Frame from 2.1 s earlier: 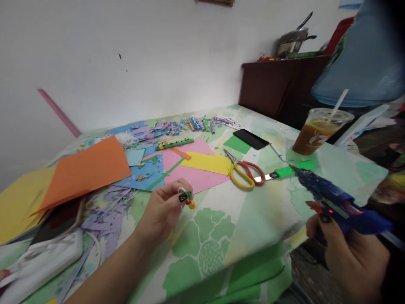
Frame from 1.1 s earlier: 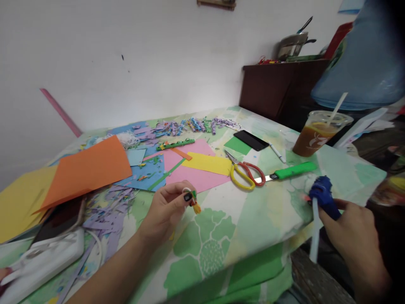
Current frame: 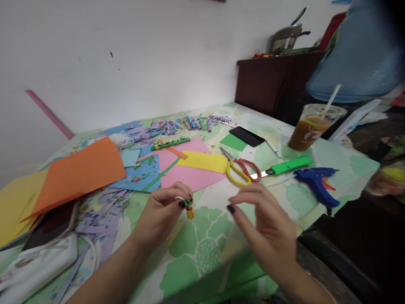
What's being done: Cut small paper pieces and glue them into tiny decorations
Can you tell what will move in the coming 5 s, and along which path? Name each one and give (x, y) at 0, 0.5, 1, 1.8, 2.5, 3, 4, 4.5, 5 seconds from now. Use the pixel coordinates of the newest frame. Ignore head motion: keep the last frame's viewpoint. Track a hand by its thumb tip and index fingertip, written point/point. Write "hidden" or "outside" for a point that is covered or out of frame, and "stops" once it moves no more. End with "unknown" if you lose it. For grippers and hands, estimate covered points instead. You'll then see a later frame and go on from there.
tiny paper ornament with yellow tassel: (189, 207) (193, 209) (195, 210) (198, 205) (183, 184) (186, 188) stops
left hand: (189, 201)/(188, 199) (193, 206)/(195, 207) (194, 210)/(194, 204) (196, 204)/(200, 203) (181, 185)/(182, 182) (184, 190)/(187, 188) stops
right hand: (237, 205)/(232, 203) (205, 215)/(199, 218) (204, 214)/(200, 215) (208, 206)/(205, 208) (188, 181)/(186, 183) (193, 184)/(189, 186) (191, 186)/(189, 189) (192, 185)/(189, 187) (191, 187)/(189, 191)

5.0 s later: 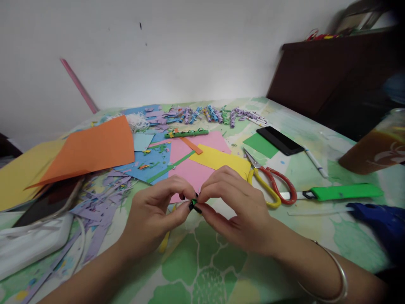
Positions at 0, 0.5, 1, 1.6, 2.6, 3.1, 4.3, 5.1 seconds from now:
tiny paper ornament with yellow tassel: (194, 203) (194, 200) (194, 202) (195, 199) (198, 202) (202, 197) (200, 198) (193, 196)
left hand: (191, 200)/(196, 202) (189, 199)/(194, 199) (190, 200)/(194, 200) (191, 197)/(195, 196) (196, 202)/(199, 200) (194, 197)/(198, 183) (195, 203)/(201, 191) (187, 193)/(191, 192)
right hand: (203, 202)/(200, 209) (200, 199)/(199, 203) (198, 200)/(197, 200) (203, 196)/(200, 197) (208, 199)/(203, 204) (204, 195)/(205, 191) (199, 204)/(200, 194) (197, 193)/(197, 194)

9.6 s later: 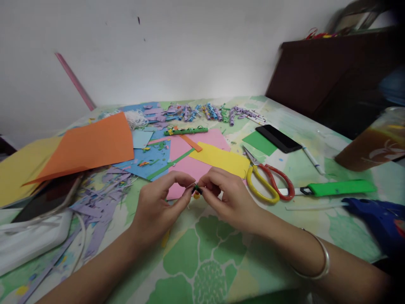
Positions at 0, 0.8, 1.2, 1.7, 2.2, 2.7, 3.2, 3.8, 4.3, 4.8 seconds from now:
left hand: (191, 189)/(194, 186) (188, 183)/(189, 177) (188, 183)/(185, 174) (193, 187)/(189, 178) (193, 188)/(188, 178) (196, 189)/(192, 180) (193, 190)/(196, 190) (192, 188)/(196, 189) (191, 191)/(193, 199) (191, 193)/(192, 202)
right hand: (202, 189)/(200, 193) (209, 176)/(206, 177) (203, 187)/(202, 185) (203, 192)/(203, 190) (203, 192)/(200, 190) (205, 193)/(203, 191) (208, 182)/(205, 184) (202, 188)/(200, 191) (202, 192)/(200, 194) (204, 195)/(200, 197)

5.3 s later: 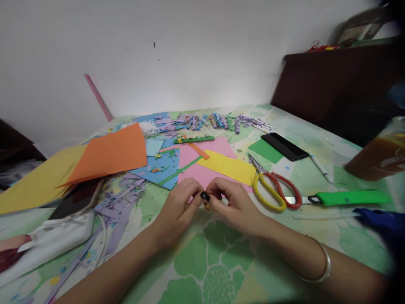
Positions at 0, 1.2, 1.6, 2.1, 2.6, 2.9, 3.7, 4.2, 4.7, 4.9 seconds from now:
tiny paper ornament with yellow tassel: (206, 198) (205, 193) (207, 191) (207, 192) (206, 202) (209, 205) (210, 203) (239, 160) (242, 140) (231, 140)
left hand: (204, 193)/(202, 205) (204, 189)/(203, 196) (201, 193)/(206, 197) (201, 193)/(207, 187) (201, 195)/(204, 196) (205, 201)/(207, 200) (206, 201)/(209, 195) (162, 169)/(166, 164) (158, 169)/(155, 164) (155, 168)/(153, 169)
right hand: (210, 199)/(209, 201) (209, 191)/(208, 190) (207, 194)/(208, 192) (210, 192)/(206, 194) (207, 201)/(207, 199) (209, 205)/(207, 202) (210, 203)/(208, 202) (238, 162)/(241, 162) (241, 140)/(242, 136) (231, 143)/(231, 141)

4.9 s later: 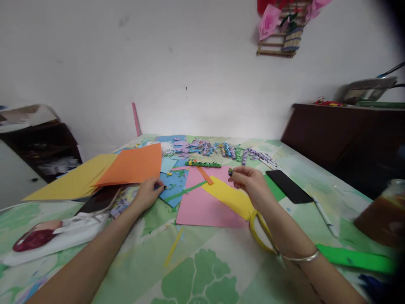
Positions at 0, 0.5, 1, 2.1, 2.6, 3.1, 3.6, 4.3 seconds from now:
tiny paper ornament with yellow tassel: (232, 173) (231, 184) (229, 183) (223, 190) (223, 190) (223, 190) (225, 183) (229, 181)
long green paper strip: (185, 192) (185, 192) (192, 192) (198, 192) (184, 175) (187, 193) stops
left hand: (165, 184)/(163, 185) (165, 186)/(167, 183) (174, 196)/(172, 197) (198, 221)/(197, 219) (181, 194)/(180, 193) (214, 181)/(214, 177) (227, 173)/(225, 175) (223, 166)/(221, 166)
right hand: (231, 176)/(232, 173) (234, 186)/(231, 181) (228, 186)/(226, 179) (199, 208)/(198, 190) (198, 215)/(195, 219) (198, 222)/(202, 231) (236, 182)/(234, 172) (229, 185)/(224, 183)

